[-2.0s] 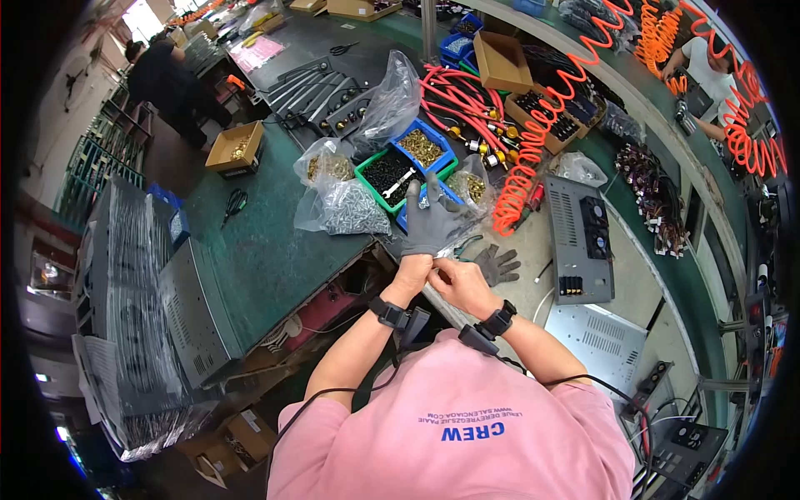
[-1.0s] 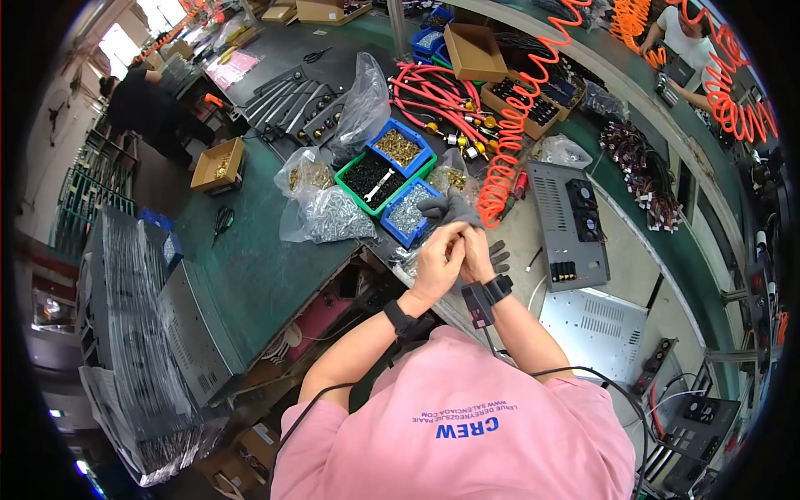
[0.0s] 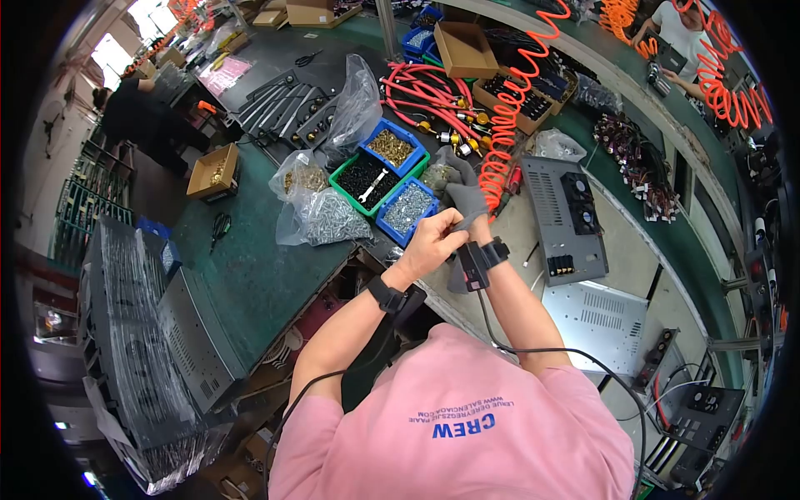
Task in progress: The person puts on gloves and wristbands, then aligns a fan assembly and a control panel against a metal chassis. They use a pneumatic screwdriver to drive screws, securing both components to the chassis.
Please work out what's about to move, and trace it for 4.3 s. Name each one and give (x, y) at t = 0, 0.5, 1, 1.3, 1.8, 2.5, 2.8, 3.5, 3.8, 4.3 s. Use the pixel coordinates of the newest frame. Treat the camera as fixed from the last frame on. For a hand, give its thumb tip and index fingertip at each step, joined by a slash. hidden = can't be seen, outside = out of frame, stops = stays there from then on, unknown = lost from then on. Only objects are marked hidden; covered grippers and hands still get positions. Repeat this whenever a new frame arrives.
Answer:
left hand: (462, 235)/(461, 233) (474, 218)/(465, 213) (498, 263)/(488, 205) (499, 268)/(483, 225) (507, 296)/(497, 246) (478, 232)/(474, 230) (455, 229)/(450, 220) (478, 234)/(477, 223) (473, 218)/(472, 204) (477, 222)/(481, 209)
right hand: (456, 172)/(449, 165) (434, 168)/(453, 152) (487, 159)/(480, 158) (497, 153)/(489, 152) (464, 157)/(450, 154) (502, 178)/(491, 174) (511, 169)/(502, 162) (493, 164)/(489, 160) (454, 199)/(453, 200) (452, 216)/(454, 209)

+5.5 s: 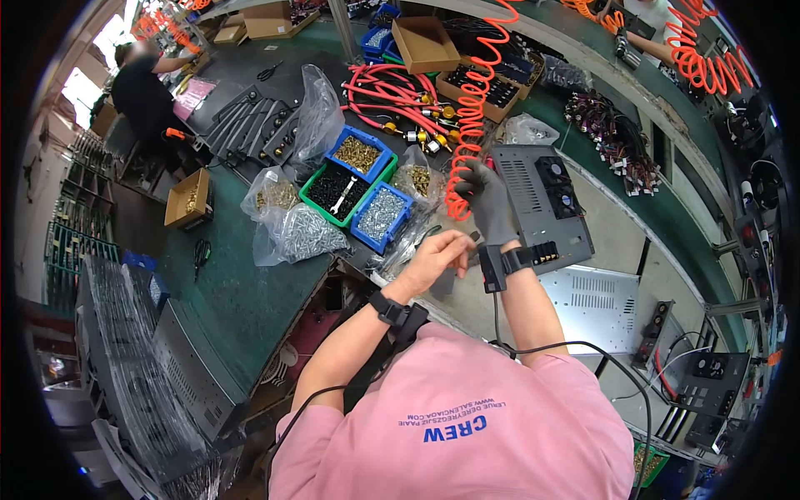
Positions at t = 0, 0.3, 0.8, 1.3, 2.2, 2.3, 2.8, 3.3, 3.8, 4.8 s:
left hand: (465, 242)/(471, 251) (409, 248)/(416, 253) (412, 252)/(424, 253) (402, 236)/(401, 236) (375, 246)/(379, 238) (371, 249)/(376, 239) (284, 287)/(284, 287) (240, 362)/(238, 356) (241, 321)/(240, 314) (307, 248)/(309, 245)
right hand: (485, 166)/(471, 163) (443, 281)/(439, 262) (441, 241)/(443, 239) (429, 257)/(424, 245) (366, 300)/(359, 294) (359, 302)/(353, 296) (269, 316)/(266, 319) (213, 392)/(205, 385) (208, 361)/(211, 352) (274, 380)/(277, 329)

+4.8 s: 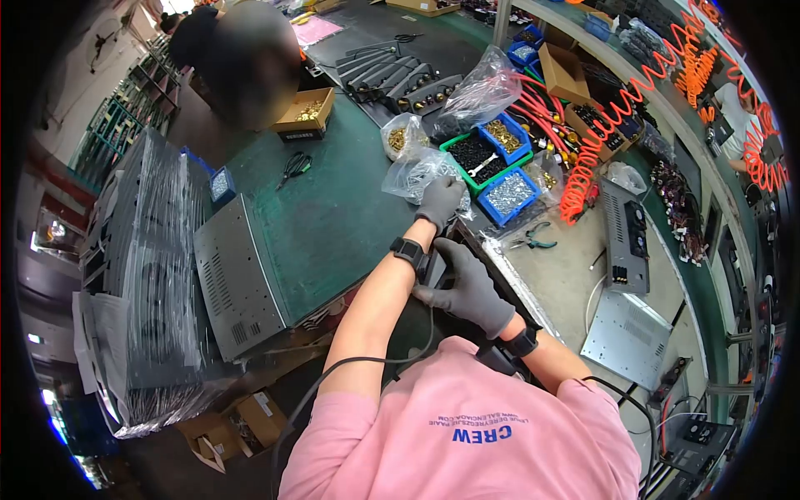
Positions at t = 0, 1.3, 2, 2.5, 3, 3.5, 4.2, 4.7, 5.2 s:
left hand: (461, 189)/(458, 189) (556, 213)/(550, 210) (570, 188)/(564, 183) (579, 202)/(577, 205) (582, 237)/(580, 242) (571, 305)/(570, 303) (600, 271)/(600, 277) (586, 273)/(582, 277) (576, 291)/(570, 291)
right hand: (419, 293)/(438, 242) (549, 236)/(553, 221) (573, 246)/(568, 241) (564, 280)/(589, 234) (525, 269)/(533, 240) (465, 217)/(473, 211) (553, 299)/(592, 271) (555, 297)/(582, 274) (537, 305)/(553, 286)

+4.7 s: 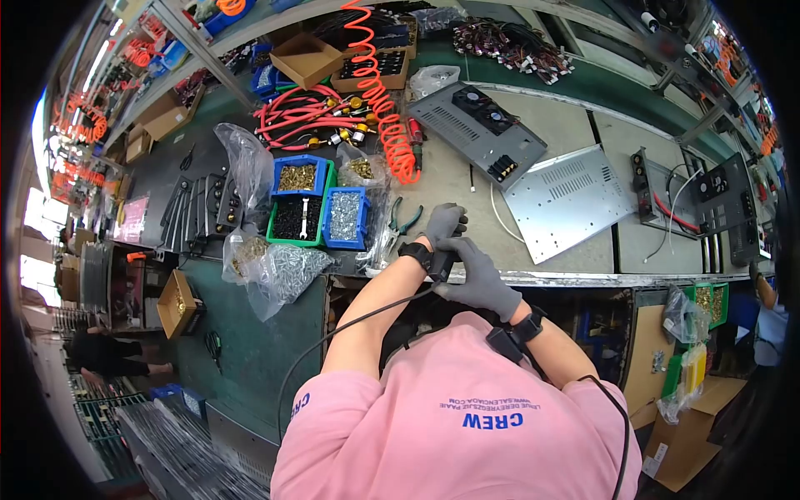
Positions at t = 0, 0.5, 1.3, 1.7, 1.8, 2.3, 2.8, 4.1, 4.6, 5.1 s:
dark gray panel with two fans: (478, 130) (478, 130) (478, 130) (478, 130) (478, 130) (478, 130) (478, 130) (479, 148) (494, 108) (482, 46)
silver vented metal chassis plate: (569, 200) (569, 200) (569, 200) (569, 200) (569, 200) (569, 200) (569, 201) (594, 195) (591, 205) (601, 201)
left hand: (465, 209)/(466, 214) (475, 226)/(472, 229) (524, 218)/(525, 220) (507, 249)/(502, 239) (509, 249)/(502, 241) (502, 215)/(499, 219) (445, 160)/(440, 160) (433, 104)/(417, 102) (457, 70)/(446, 83) (431, 59)/(425, 60)
right hand: (438, 289)/(442, 244) (425, 317)/(421, 290) (474, 299)/(491, 252) (494, 260)/(503, 249) (498, 260)/(503, 251) (553, 253)/(556, 243) (590, 240)/(585, 238) (605, 245)/(608, 234) (608, 244)/(608, 237) (616, 223)/(612, 216)

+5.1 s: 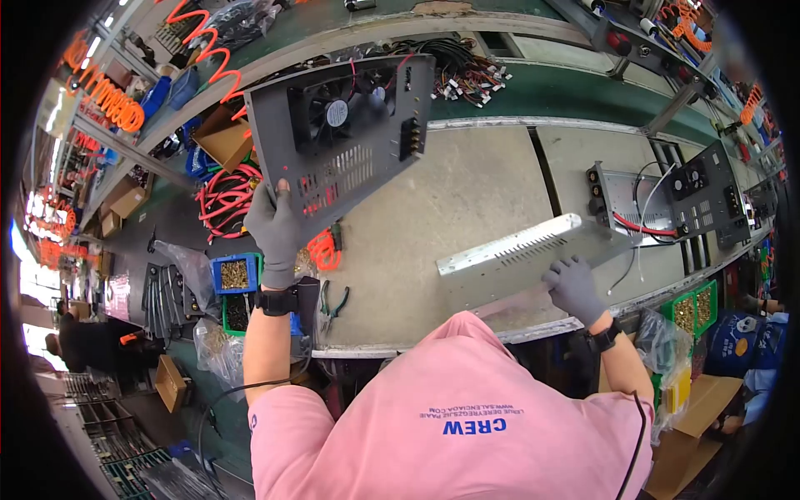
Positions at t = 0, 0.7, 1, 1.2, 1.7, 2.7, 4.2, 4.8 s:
dark gray panel with two fans: (340, 135) (383, 227) (365, 245) (355, 263) (373, 272) (369, 255) (399, 243) (384, 237)
silver vented metal chassis plate: (535, 262) (505, 261) (506, 260) (504, 281) (511, 322) (512, 323) (506, 307) (505, 307)
left hand: (281, 180)/(280, 179) (339, 291)/(334, 272) (350, 313)/(343, 307) (350, 319)/(345, 317) (369, 316)/(340, 287) (347, 249)/(337, 245) (391, 343)/(403, 299) (392, 341)/(402, 297)
right hand: (553, 286)/(548, 281) (519, 296)/(515, 291) (518, 289)/(502, 282) (524, 305)/(497, 297) (530, 340)/(512, 329) (519, 342)/(498, 332) (493, 318)/(487, 306) (442, 336)/(435, 320)

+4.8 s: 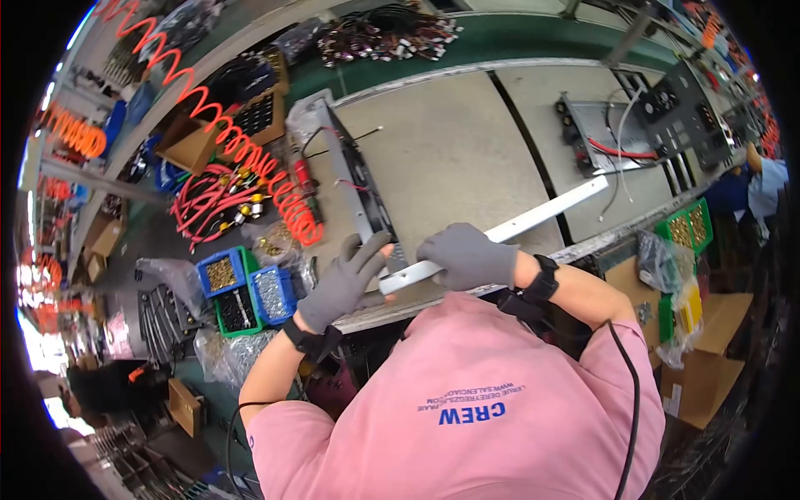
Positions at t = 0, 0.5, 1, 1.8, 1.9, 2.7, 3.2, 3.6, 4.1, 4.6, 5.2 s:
dark gray panel with two fans: (359, 187) (354, 184) (356, 182) (357, 178) (360, 177) (357, 179) (359, 174) (348, 167) (353, 171) stops
silver vented metal chassis plate: (498, 237) (498, 247) (502, 258) (503, 250) (505, 246) (498, 237) (501, 235) (506, 231) stops
left hand: (389, 297)/(389, 245) (383, 298)/(394, 251) (401, 240)/(396, 240) (398, 252)/(395, 243) (400, 263)/(399, 241) (395, 294)/(397, 249) (390, 291)/(398, 249) (390, 291)/(390, 257) (388, 298)/(392, 258) (599, 407)/(636, 392) (611, 312)/(608, 303)
right hand: (440, 280)/(429, 265) (422, 304)/(412, 282) (466, 308)/(457, 297) (464, 283)/(452, 272) (460, 274)/(448, 264) (539, 194)/(537, 182) (494, 250)/(493, 221) (352, 250)/(336, 205) (331, 189)/(315, 196) (330, 192)/(317, 198) (332, 207)/(319, 205)

